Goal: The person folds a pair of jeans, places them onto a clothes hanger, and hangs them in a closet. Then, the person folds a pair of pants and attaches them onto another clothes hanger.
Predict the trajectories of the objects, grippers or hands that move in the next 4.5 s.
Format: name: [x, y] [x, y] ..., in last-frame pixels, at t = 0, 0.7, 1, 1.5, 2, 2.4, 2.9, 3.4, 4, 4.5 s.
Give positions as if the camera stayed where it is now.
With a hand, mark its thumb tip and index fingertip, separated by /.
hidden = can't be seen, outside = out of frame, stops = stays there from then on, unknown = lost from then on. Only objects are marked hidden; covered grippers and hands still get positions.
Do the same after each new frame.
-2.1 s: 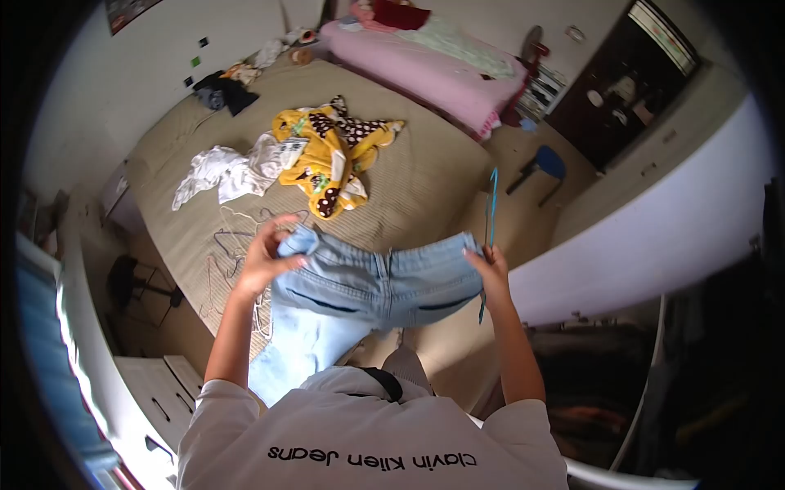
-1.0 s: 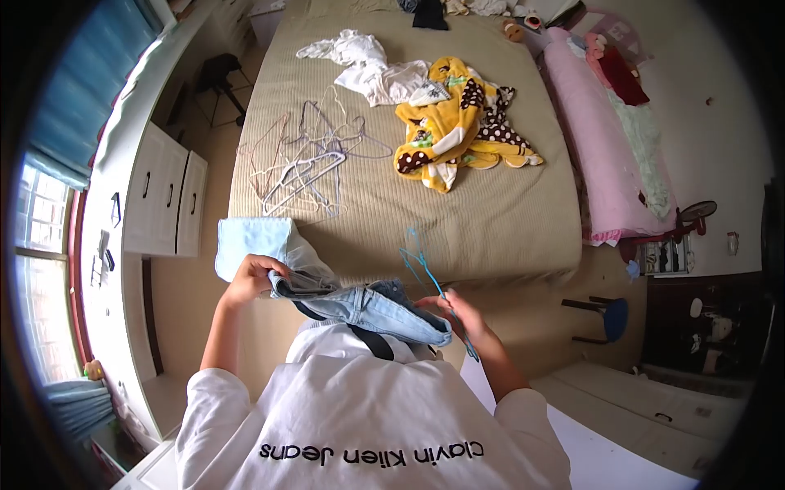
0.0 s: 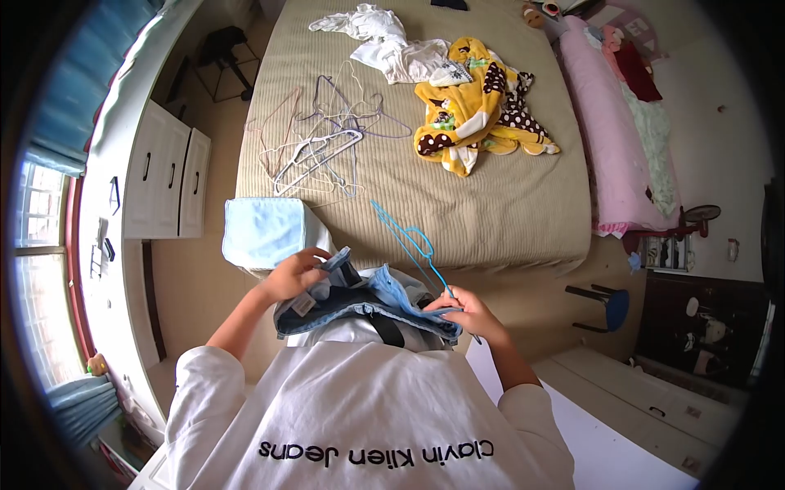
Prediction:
light blue jeans: [350, 296] [343, 289] [319, 265] [336, 260] [365, 229] [373, 92] [395, 121] [403, 147] [414, 173] [294, 137]
blue wire hanger: [427, 260] [411, 244] [444, 170] [408, 159] [408, 159] hidden hidden hidden hidden hidden
left hand: [323, 277]/[324, 277] [347, 301]/[355, 290] [321, 261]/[331, 252] [324, 254]/[331, 245] [332, 265]/[332, 247] [300, 13]/outside [309, 117]/[321, 102] [279, 133]/[288, 118] outside outside
right hand: [446, 318]/[449, 307] [424, 280]/[431, 268] [420, 159]/[429, 158] [380, 245]/[373, 227] [425, 192]/[430, 190] [486, 20]/[481, 10] [505, 116]/[491, 103] [503, 114]/[502, 98] [746, 199]/[745, 167] outside

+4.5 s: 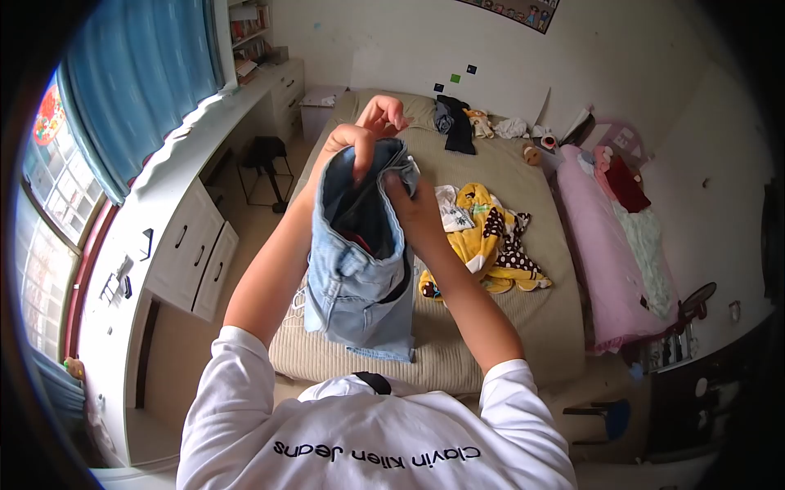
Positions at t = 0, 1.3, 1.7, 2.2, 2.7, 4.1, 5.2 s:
light blue jeans: [358, 276] [378, 142] [371, 146] [360, 178] [345, 169] [398, 291] [405, 287]
blue wire hanger: [420, 301] [420, 301] [420, 301] [420, 301] [420, 301] [420, 301] [433, 244]
left hand: [366, 170]/[353, 178] [350, 65]/[344, 61] [323, 91]/[329, 57] [361, 109]/[343, 84] [335, 125]/[315, 98] [391, 293]/[387, 290] [391, 307]/[391, 296]
right hand: [380, 176]/[385, 169] outside outside outside [478, 25]/[476, 15] [431, 322]/[435, 325] [457, 260]/[455, 264]

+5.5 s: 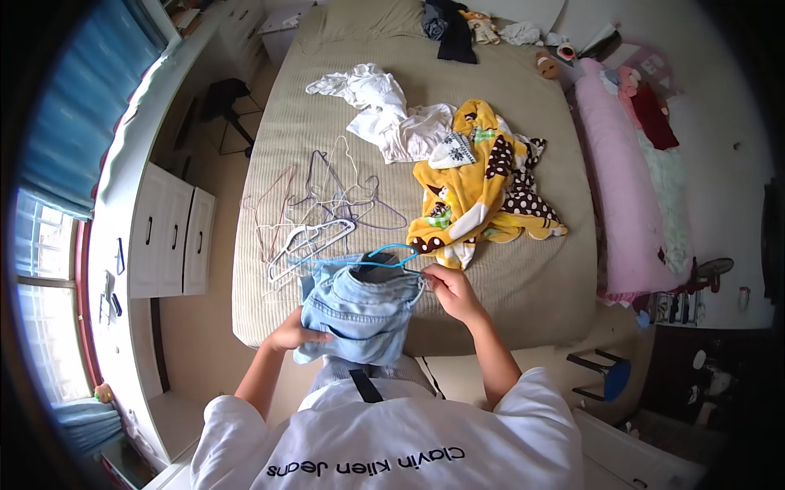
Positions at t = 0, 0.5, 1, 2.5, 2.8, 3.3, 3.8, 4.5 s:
light blue jeans: [359, 312] [343, 341] [340, 377] [344, 353] [340, 348] [334, 353] [336, 311] [336, 278]
blue wire hanger: [374, 265] [352, 320] [335, 351] [309, 382] [311, 368] [285, 353] [296, 350] [318, 351]
left hand: [330, 339]/[335, 310] [313, 334]/[320, 326] [328, 358]/[328, 349] [327, 379]/[333, 346] [301, 334]/[326, 333] [287, 330]/[312, 328] [300, 343]/[310, 328] [301, 337]/[316, 333]
right hand: [427, 278]/[424, 278] [414, 337]/[414, 331] [375, 359]/[377, 353] [354, 394]/[353, 399] [365, 382]/[363, 378] [360, 343]/[358, 318] [369, 317]/[378, 272] [329, 339]/[366, 226]

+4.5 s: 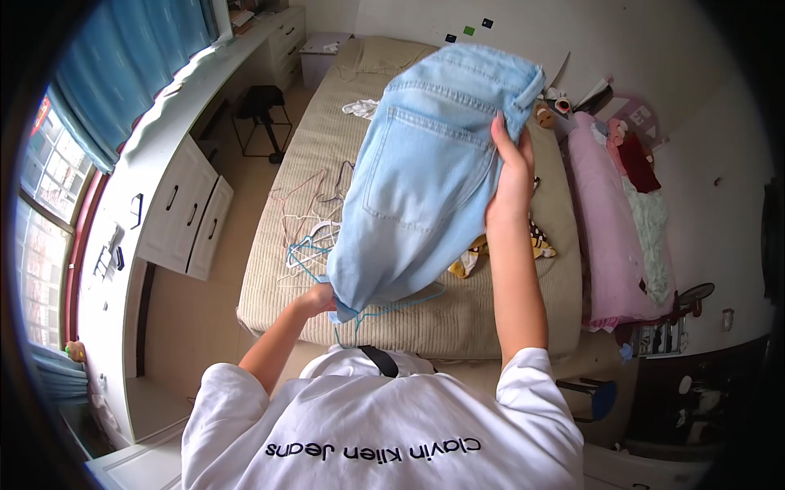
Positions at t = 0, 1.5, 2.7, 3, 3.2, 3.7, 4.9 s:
light blue jeans: [423, 190] [370, 306] [368, 282] [368, 288] [368, 291] [388, 309] [394, 291]
blue wire hanger: [356, 300] [361, 273] [377, 246] [372, 248] [370, 250] [375, 252] [379, 251]
left hand: [342, 285]/[352, 288] [337, 264]/[354, 270] [331, 272]/[325, 265] [332, 270]/[323, 269] [343, 279]/[345, 267] [360, 294]/[371, 277] [372, 272]/[369, 271]
right hand: [501, 116]/[499, 105] [401, 290]/[399, 294] [415, 261]/[412, 263] [410, 262]/[408, 262] [406, 264]/[403, 265] [407, 263]/[403, 265] [416, 271]/[413, 275]

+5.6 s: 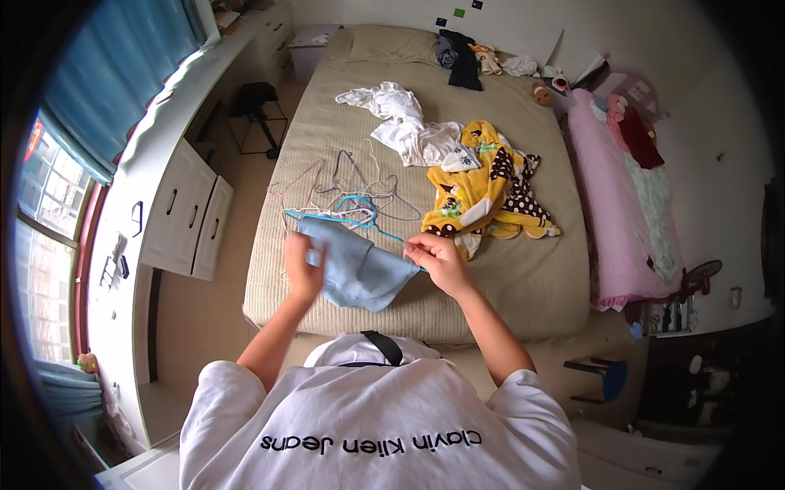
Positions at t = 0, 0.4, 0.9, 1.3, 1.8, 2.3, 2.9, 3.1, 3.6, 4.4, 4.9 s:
light blue jeans: [356, 267] [335, 259] [341, 274] [335, 268] [377, 282] [373, 285] [356, 265] [356, 256] [358, 238] [381, 252] [381, 268]
blue wire hanger: [364, 229] [356, 240] [359, 244] [351, 246] [367, 242] [362, 252] [369, 236] [371, 227] [373, 219] [374, 213] [383, 221]
left hand: [328, 247]/[316, 247] [394, 275]/[398, 272] [411, 288]/[406, 282] [406, 287]/[400, 284] [358, 263]/[359, 243] [345, 254]/[343, 251] [390, 286]/[376, 282] [416, 291]/[398, 284] [397, 257]/[391, 260] [393, 279]/[385, 264] [352, 223]/[357, 230]
right hand: [407, 247]/[403, 253] [402, 255]/[397, 258] [402, 259]/[396, 264] [393, 267]/[387, 271] [412, 261]/[406, 264] [417, 271]/[412, 273] [412, 255]/[405, 256] [404, 248]/[397, 251] [398, 242]/[391, 243] [401, 233]/[398, 240] [419, 241]/[415, 247]

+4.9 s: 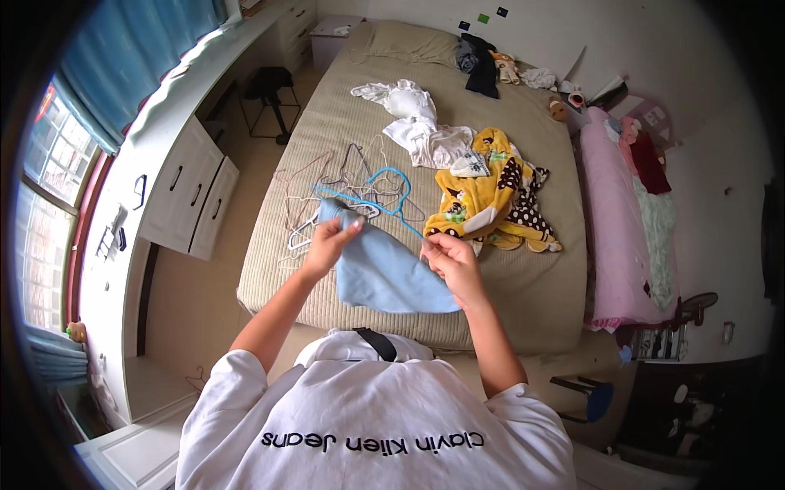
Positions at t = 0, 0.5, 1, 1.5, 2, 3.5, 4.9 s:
light blue jeans: [383, 269] [356, 269] [364, 280] [368, 279] [365, 283] [379, 280] [407, 202]
blue wire hanger: [390, 223] [360, 240] [369, 245] [383, 245] [394, 248] [384, 240] [448, 59]
left hand: [357, 220]/[362, 228] [316, 220]/[308, 220] [333, 242]/[311, 240] [332, 262]/[331, 254] [339, 281]/[344, 255] [359, 240]/[356, 245] [329, 285]/[312, 272]
right hand: [425, 247]/[420, 253] [401, 265]/[397, 270] [411, 264]/[405, 267] [424, 257]/[419, 261] [435, 259]/[431, 265] [428, 257]/[424, 266] [525, 29]/[521, 51]

